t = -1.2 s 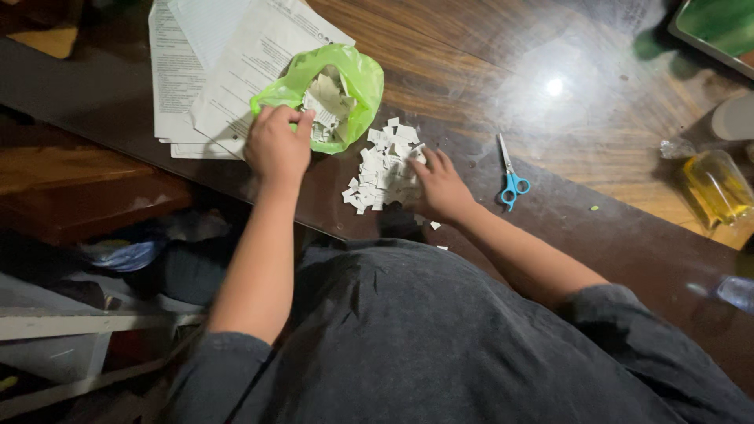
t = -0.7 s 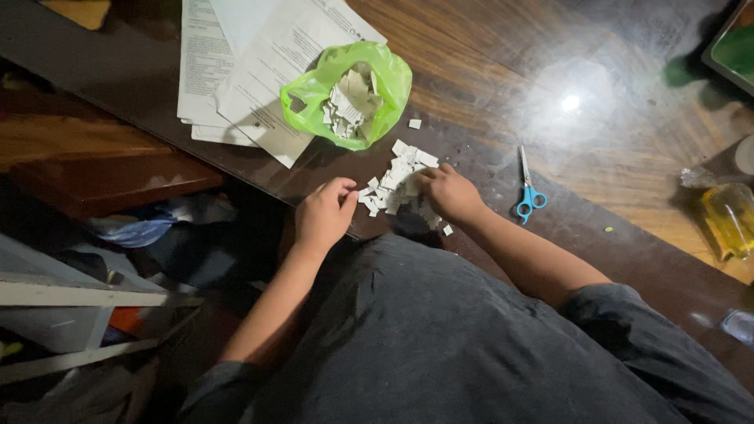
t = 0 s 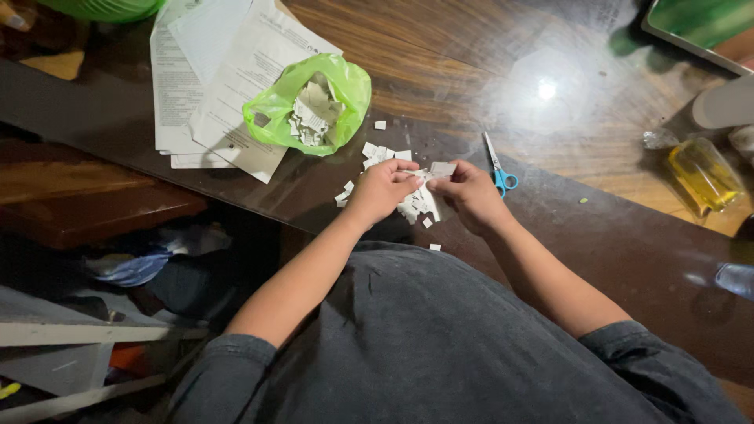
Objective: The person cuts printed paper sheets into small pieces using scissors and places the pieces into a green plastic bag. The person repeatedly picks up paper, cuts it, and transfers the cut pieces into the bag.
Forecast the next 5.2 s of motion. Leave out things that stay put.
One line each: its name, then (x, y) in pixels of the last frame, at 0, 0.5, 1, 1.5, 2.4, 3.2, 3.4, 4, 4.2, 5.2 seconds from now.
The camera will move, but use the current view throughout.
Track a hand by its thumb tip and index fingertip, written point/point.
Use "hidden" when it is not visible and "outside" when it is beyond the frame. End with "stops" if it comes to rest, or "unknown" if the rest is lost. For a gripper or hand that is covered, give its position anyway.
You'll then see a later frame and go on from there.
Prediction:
left hand: (418, 182)/(415, 170) (364, 157)/(363, 155) (380, 162)/(371, 149) (410, 188)/(404, 177) (419, 198)/(407, 180) (418, 197)/(406, 183) (414, 196)/(404, 185) (341, 135)/(315, 121) (404, 177)/(385, 155) (332, 130)/(319, 122)

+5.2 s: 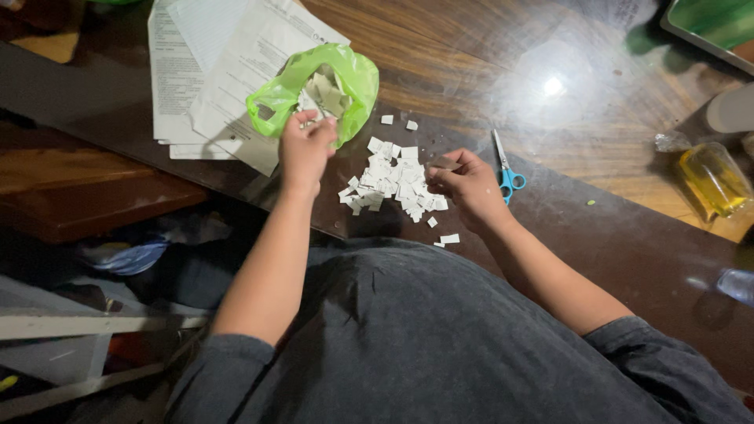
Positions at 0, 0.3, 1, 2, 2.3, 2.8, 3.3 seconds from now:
small bunch of cut paper pieces: (442, 165) (429, 170) (420, 182) (412, 180) (411, 184) (418, 183) (412, 178)
left hand: (333, 121)/(320, 112) (411, 164)/(405, 146) (345, 128)/(336, 118) (404, 175)/(400, 159) (398, 173)/(401, 167) (396, 171)/(387, 151) (408, 175)/(400, 157)
right hand: (434, 169)/(440, 163) (421, 177)/(426, 172) (418, 185)/(421, 182) (421, 183)/(425, 177) (422, 183)/(424, 178) (424, 183)/(427, 179) (417, 183)/(422, 178)

